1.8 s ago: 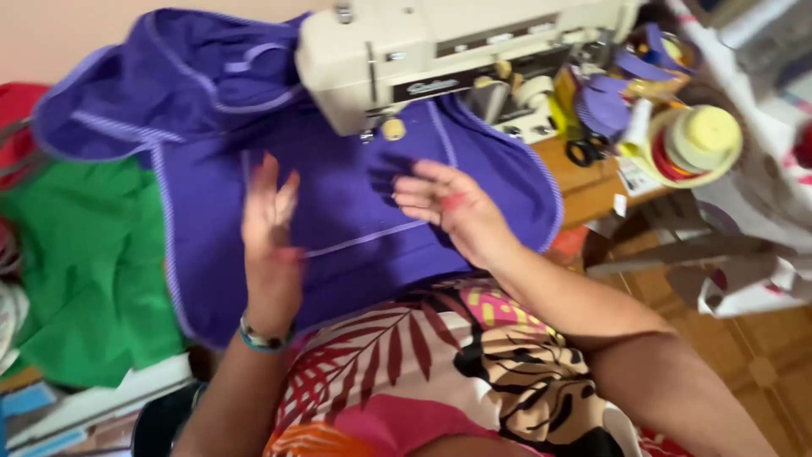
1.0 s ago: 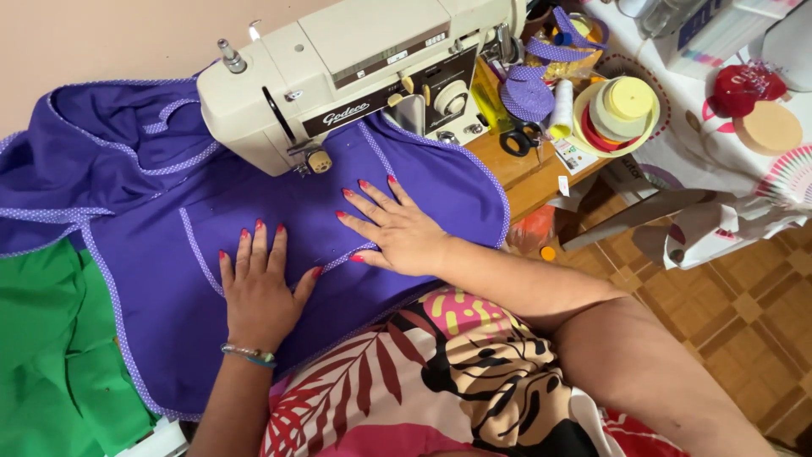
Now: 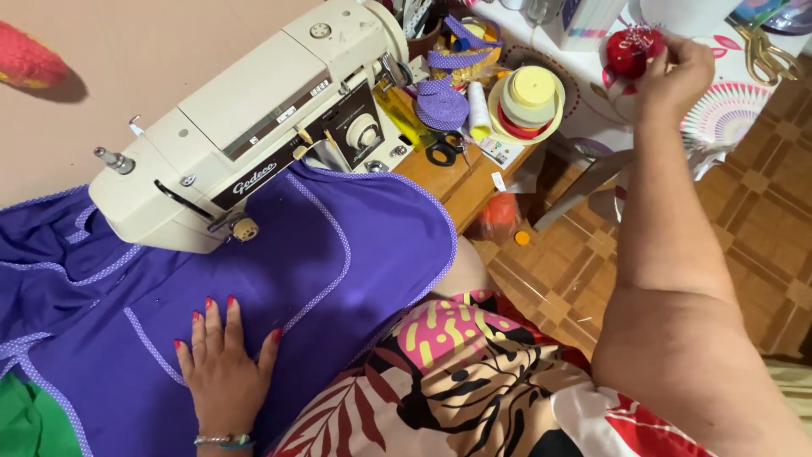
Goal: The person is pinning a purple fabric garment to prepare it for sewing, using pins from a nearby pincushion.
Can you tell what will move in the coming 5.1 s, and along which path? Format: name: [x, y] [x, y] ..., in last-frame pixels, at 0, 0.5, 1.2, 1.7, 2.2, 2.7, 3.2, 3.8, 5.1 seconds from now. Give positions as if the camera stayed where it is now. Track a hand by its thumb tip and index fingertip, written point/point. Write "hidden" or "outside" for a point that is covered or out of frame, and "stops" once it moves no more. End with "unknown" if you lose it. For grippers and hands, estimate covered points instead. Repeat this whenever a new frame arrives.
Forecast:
straight sewing pin: hidden hidden hidden hidden hidden [184, 333] [184, 346] [184, 347] [177, 361]
left hand: [276, 336]/[231, 303] [280, 335]/[234, 306] [333, 380]/[306, 346] [299, 384]/[297, 388] [245, 366]/[236, 354] [224, 353]/[199, 337] [220, 360]/[183, 356] [220, 361]/[183, 357] [218, 366]/[170, 361]
right hand: [665, 46]/[660, 38] [628, 41]/[623, 38] [367, 330]/[359, 332] [300, 381]/[290, 382] [268, 334]/[258, 337] [191, 319]/[182, 327] [194, 332]/[188, 339] [195, 331]/[191, 340] [181, 351]/[179, 354]

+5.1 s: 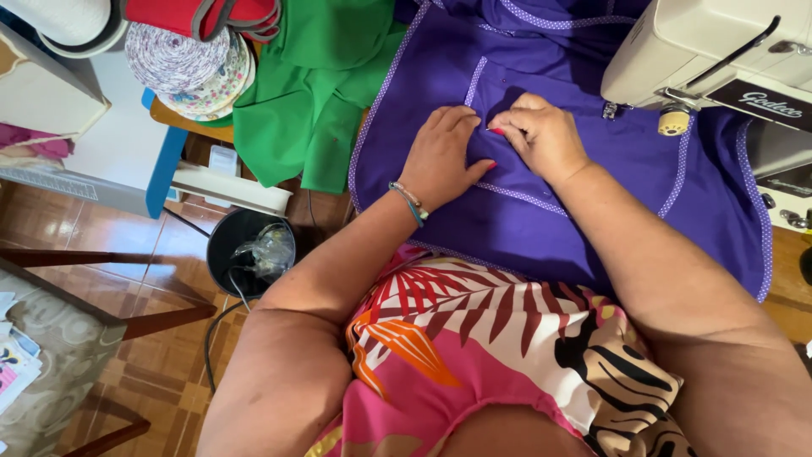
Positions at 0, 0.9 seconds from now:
left hand: [490, 164]/[479, 122] [517, 181]/[520, 121]
right hand: [495, 126]/[493, 126] [517, 187]/[523, 148]

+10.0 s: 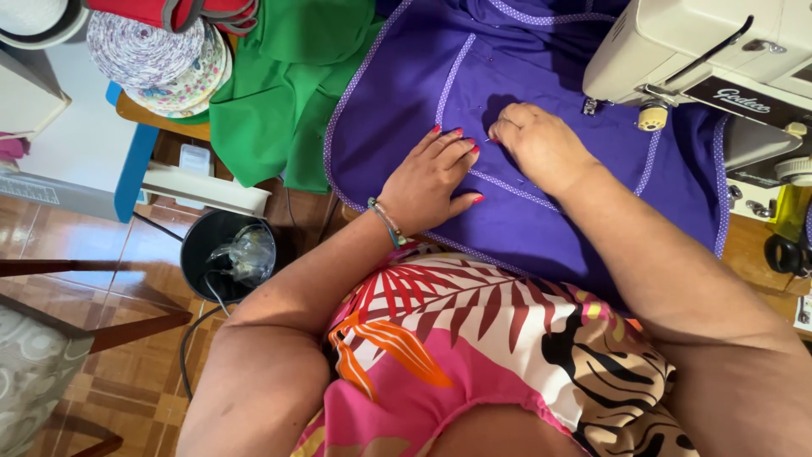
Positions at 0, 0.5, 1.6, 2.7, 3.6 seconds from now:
left hand: [482, 197]/[479, 149] [481, 199]/[477, 150] [479, 198]/[474, 151] [487, 207]/[500, 139] [488, 241]/[511, 188]
right hand: [494, 134]/[499, 133] [490, 137]/[497, 137] [495, 136]/[494, 132] [520, 177]/[505, 163] [547, 254]/[547, 205]

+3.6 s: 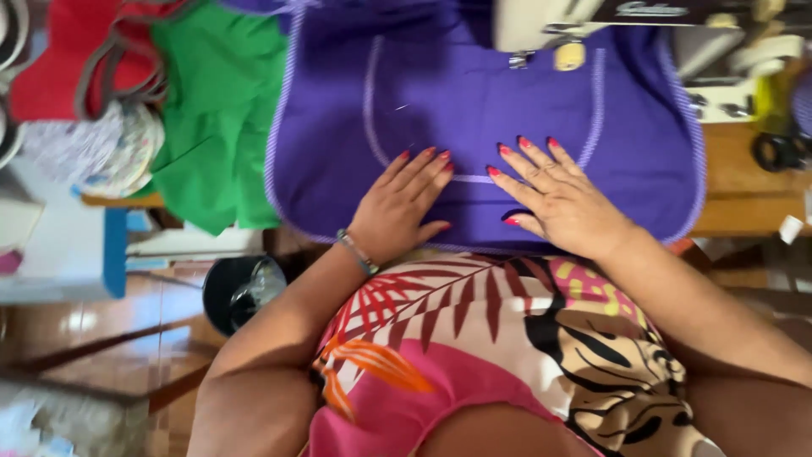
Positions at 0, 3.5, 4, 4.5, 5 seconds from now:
straight sewing pin: hidden hidden [429, 149] [412, 157] [417, 156]
right hand: [510, 222]/[493, 175] [492, 17]/[511, 34] [466, 133]/[457, 136] [456, 146]/[449, 145] [454, 149]/[451, 143]

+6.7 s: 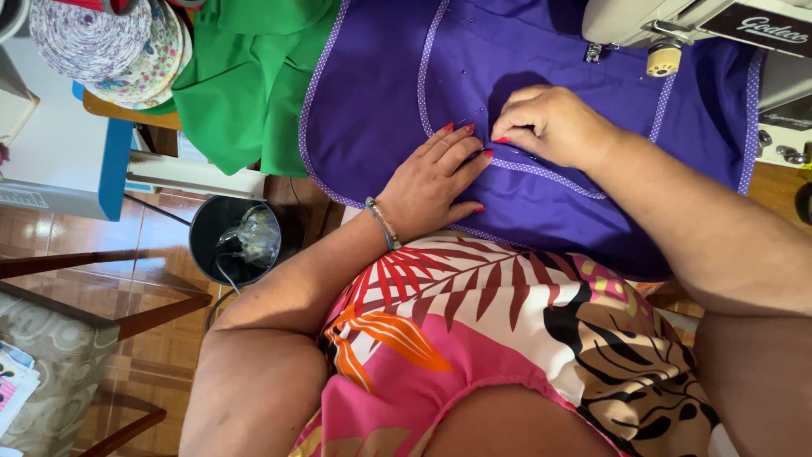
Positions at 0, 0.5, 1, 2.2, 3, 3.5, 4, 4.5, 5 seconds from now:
purple garment with dotted trim: [538, 61] [538, 61] [538, 61] [523, 71] [523, 75] [525, 61] [519, 26] [508, 19] [531, 14]
left hand: [483, 209]/[488, 158] [479, 212]/[487, 162] [497, 203]/[500, 136] [364, 73]/[360, 24] [465, 80]/[449, 18] [458, 43]/outside [452, 16]/outside [554, 103]/[563, 59] [557, 116]/[570, 57]
right hand: [497, 133]/[493, 138] [513, 121]/[509, 112] [519, 142]/[524, 83] [587, 187]/[617, 133] [540, 244]/[528, 211] [546, 238]/[539, 187] [518, 221]/[518, 166] [553, 225]/[560, 186] outside

